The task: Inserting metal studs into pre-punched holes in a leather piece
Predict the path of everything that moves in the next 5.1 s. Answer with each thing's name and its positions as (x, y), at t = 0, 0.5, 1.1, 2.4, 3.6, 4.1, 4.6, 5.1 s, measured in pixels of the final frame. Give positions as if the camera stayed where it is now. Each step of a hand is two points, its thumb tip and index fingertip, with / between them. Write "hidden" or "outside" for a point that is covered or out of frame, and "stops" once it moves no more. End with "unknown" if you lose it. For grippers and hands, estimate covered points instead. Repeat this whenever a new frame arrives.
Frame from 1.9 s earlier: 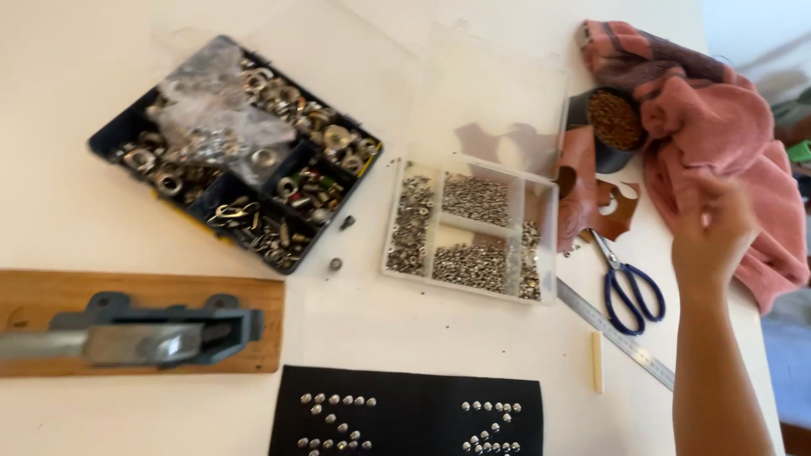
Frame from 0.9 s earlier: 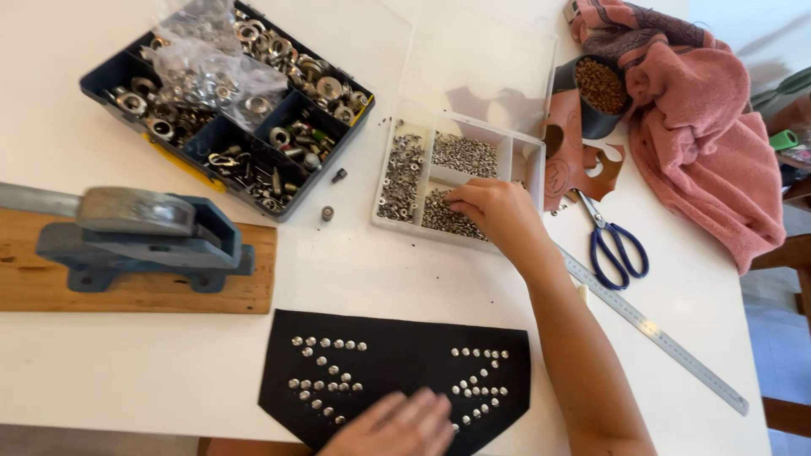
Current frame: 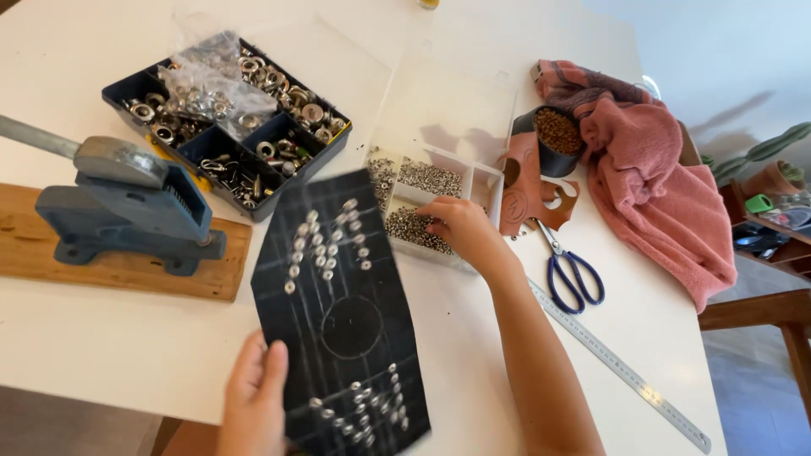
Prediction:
black studded leather piece: (342, 323) (384, 344) (389, 344) (402, 329) (387, 356) (384, 351) (372, 347) (368, 355)
small bunch of metal studs: hidden hidden hidden (425, 181) (389, 269) stops
left hand: (279, 346)/(286, 328) (387, 448)/(388, 394) (339, 312)/(311, 229) (334, 306)/(318, 303) (315, 313)/(312, 297) (307, 315)/(308, 301) (296, 303)/(328, 295) (320, 330)/(326, 317)
right hand: (429, 228)/(417, 214) (430, 224)/(420, 221) (467, 203)/(462, 196) (426, 178)/(430, 181) (390, 269)/(384, 252) (392, 273)/(400, 269) (403, 272)/(401, 270) (394, 271)/(392, 261)

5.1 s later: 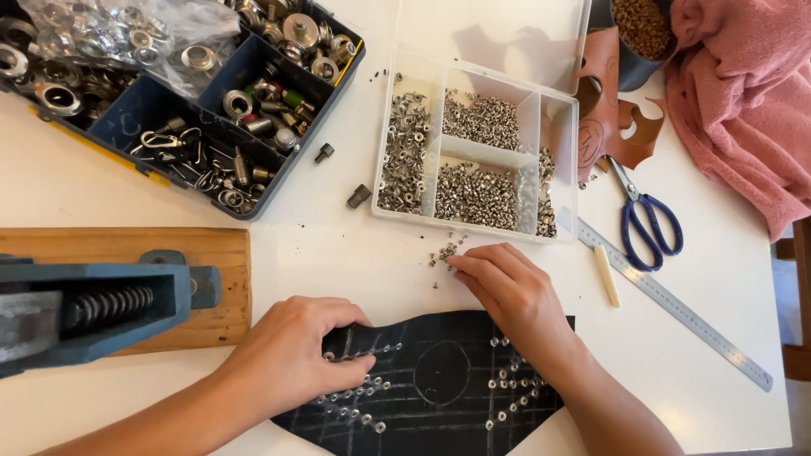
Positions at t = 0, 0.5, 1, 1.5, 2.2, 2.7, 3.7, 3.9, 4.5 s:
black studded leather piece: (433, 377) (436, 369) (432, 376) (427, 400) (439, 385) (439, 383) (447, 380) (445, 383) (456, 379)
left hand: (371, 360)/(370, 331) (387, 353)/(374, 336) (378, 360)/(376, 342) (375, 375)/(379, 344) (384, 361)/(378, 342) (383, 361)/(379, 344) (382, 360)/(377, 349) (383, 360)/(379, 349) (383, 357)/(381, 291)
right hand: (457, 274)/(452, 260) (461, 267)/(451, 260) (454, 321)/(457, 308) (480, 282)/(478, 277) (469, 267)/(470, 267) (474, 275)/(472, 279) (489, 218)/(477, 213) (466, 180)/(453, 181) (460, 263)/(461, 259)

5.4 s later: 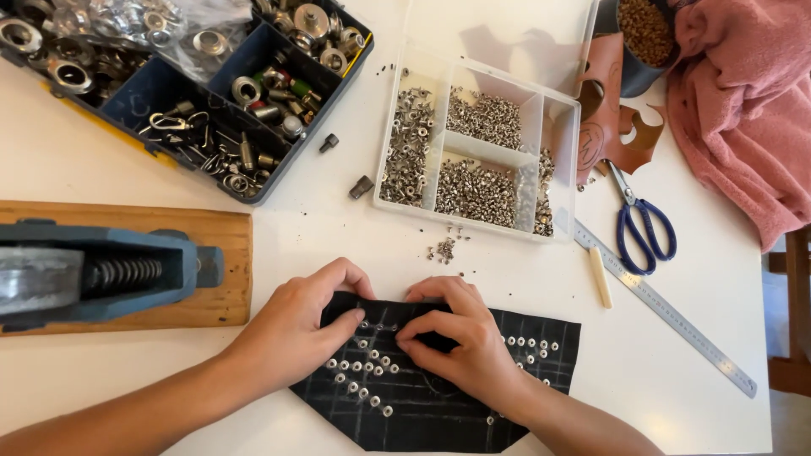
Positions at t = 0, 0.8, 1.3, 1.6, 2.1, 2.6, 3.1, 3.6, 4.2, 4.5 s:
black studded leather piece: (437, 372) (436, 376) (439, 381) (446, 385) (453, 373) (455, 371) (455, 370) (453, 369) (453, 370) (451, 376)
small silver stud: (397, 337) (397, 337) (400, 344) (406, 342) (417, 337) stops
small silver stud: hidden hidden hidden hidden hidden (450, 262) (450, 293) (411, 329) (404, 336) (404, 340)
left hand: (356, 314)/(367, 302) (359, 316)/(369, 305) (368, 333)/(376, 322) (385, 341)/(385, 284) (376, 341)/(374, 344) (377, 338)/(376, 335) (378, 334)/(377, 333) (378, 332)/(380, 331) (378, 335)/(381, 334) (383, 339)/(380, 347)
right hand: (399, 338)/(402, 339) (400, 337)/(404, 338) (402, 349)/(416, 311) (423, 348)/(436, 323) (463, 278)/(465, 268) (449, 262)/(458, 263) (447, 298)/(457, 287) (426, 335)/(415, 329) (406, 338)/(410, 331) (409, 341)/(433, 314)

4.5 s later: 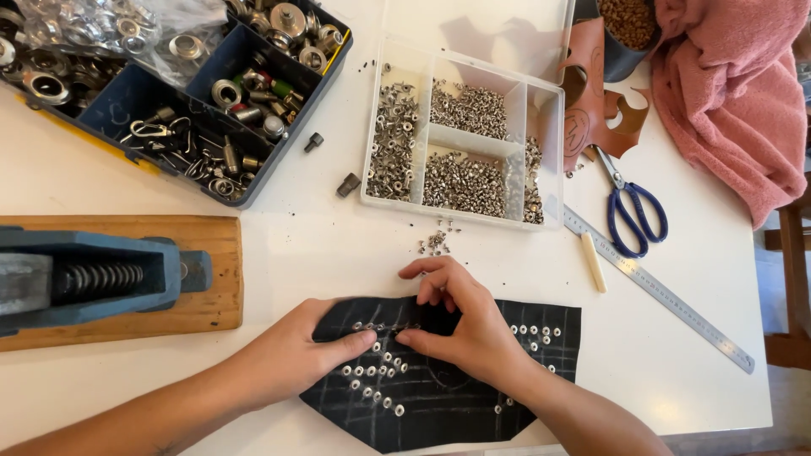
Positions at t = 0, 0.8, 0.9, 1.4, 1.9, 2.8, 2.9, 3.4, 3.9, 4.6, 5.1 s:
black studded leather piece: (446, 367) (451, 387) (450, 387) (449, 370) (450, 365) (448, 369) (449, 370) (454, 372) (452, 372) (455, 363) (461, 364)
small silver stud: hidden hidden hidden hidden (433, 252) (391, 326) (391, 332) (398, 333) (391, 332) stops
small silver stud: hidden hidden hidden hidden hidden hidden hidden hidden hidden (438, 265) (395, 317)
left hand: (376, 335)/(375, 343) (390, 356)/(400, 362) (391, 351)/(387, 361) (375, 327)/(367, 338) (374, 324)/(377, 324) (378, 325)/(390, 324) (378, 333)/(373, 343) (365, 345)/(365, 330) (355, 348)/(358, 332) (365, 336)/(368, 316) (376, 328)/(381, 307)
right hand: (402, 336)/(425, 307) (401, 352)/(404, 348) (404, 346)/(408, 339) (432, 254)/(433, 244) (435, 252)/(439, 252) (395, 326)/(399, 319) (395, 332)/(428, 303) (400, 335)/(422, 290) (435, 241)/(434, 225) (440, 269)/(442, 266) (400, 316)/(401, 318)

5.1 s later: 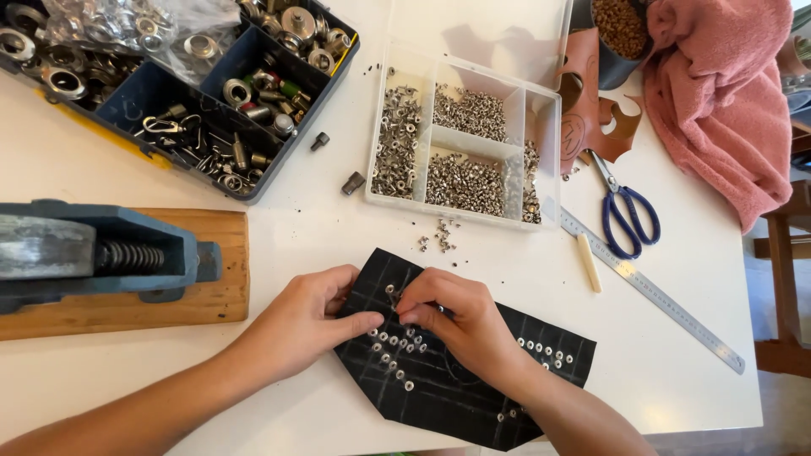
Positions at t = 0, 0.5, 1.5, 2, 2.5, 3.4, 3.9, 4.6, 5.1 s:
small silver stud: (397, 312) (391, 306) (387, 306) (390, 304) (383, 303) (371, 323) (371, 323) (371, 323) hidden
small silver stud: hidden hidden hidden hidden hidden hidden (419, 246) (413, 296) (416, 329)
left hand: (378, 322)/(383, 302) (379, 319)/(383, 310) (379, 326)/(382, 313) (378, 328)/(377, 319) (376, 326)/(378, 312) (365, 340)/(364, 342) (365, 340)/(359, 343) (368, 343)/(379, 327) (366, 338)/(382, 322)
right hand: (402, 310)/(403, 311) (401, 303)/(396, 302) (388, 307)/(399, 296) (389, 305)/(399, 298) (384, 301)/(409, 290) (426, 244)/(431, 247) (425, 250)/(423, 245) (411, 297)/(417, 291) (421, 327)/(419, 313)

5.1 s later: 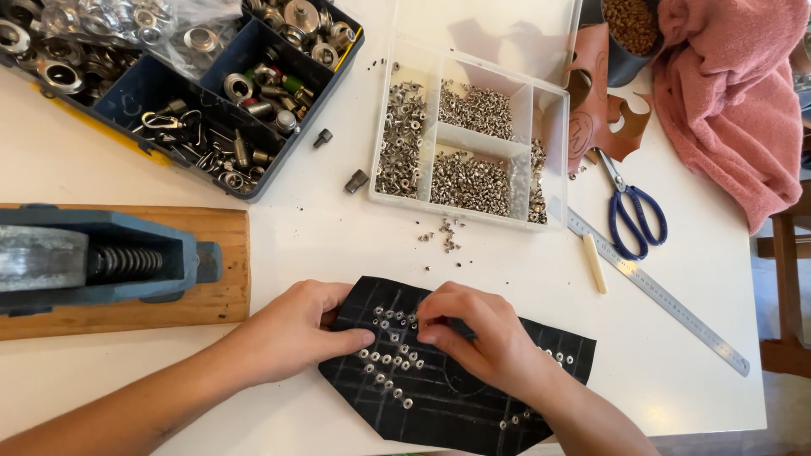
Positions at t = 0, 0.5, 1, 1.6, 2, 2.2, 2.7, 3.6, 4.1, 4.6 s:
small silver stud: (419, 332) (401, 329) (394, 338) (389, 332) (391, 335) (389, 336) (390, 338) (390, 341) (389, 338) hidden
left hand: (368, 339)/(384, 323) (371, 334)/(388, 322) (374, 331)/(386, 323) (373, 330)/(371, 333) (374, 328)/(380, 326) (374, 330)/(375, 329) (377, 336)/(363, 344) (384, 340)/(386, 330) (380, 337)/(393, 324) (361, 318)/(361, 324)
right hand: (425, 330)/(423, 316) (408, 331)/(406, 328) (396, 339)/(397, 335) (391, 341)/(415, 354) (389, 338)/(429, 354) (388, 338)/(434, 350) (390, 343)/(439, 337) (388, 344)/(442, 313) (388, 339)/(436, 310) (458, 284)/(480, 272)

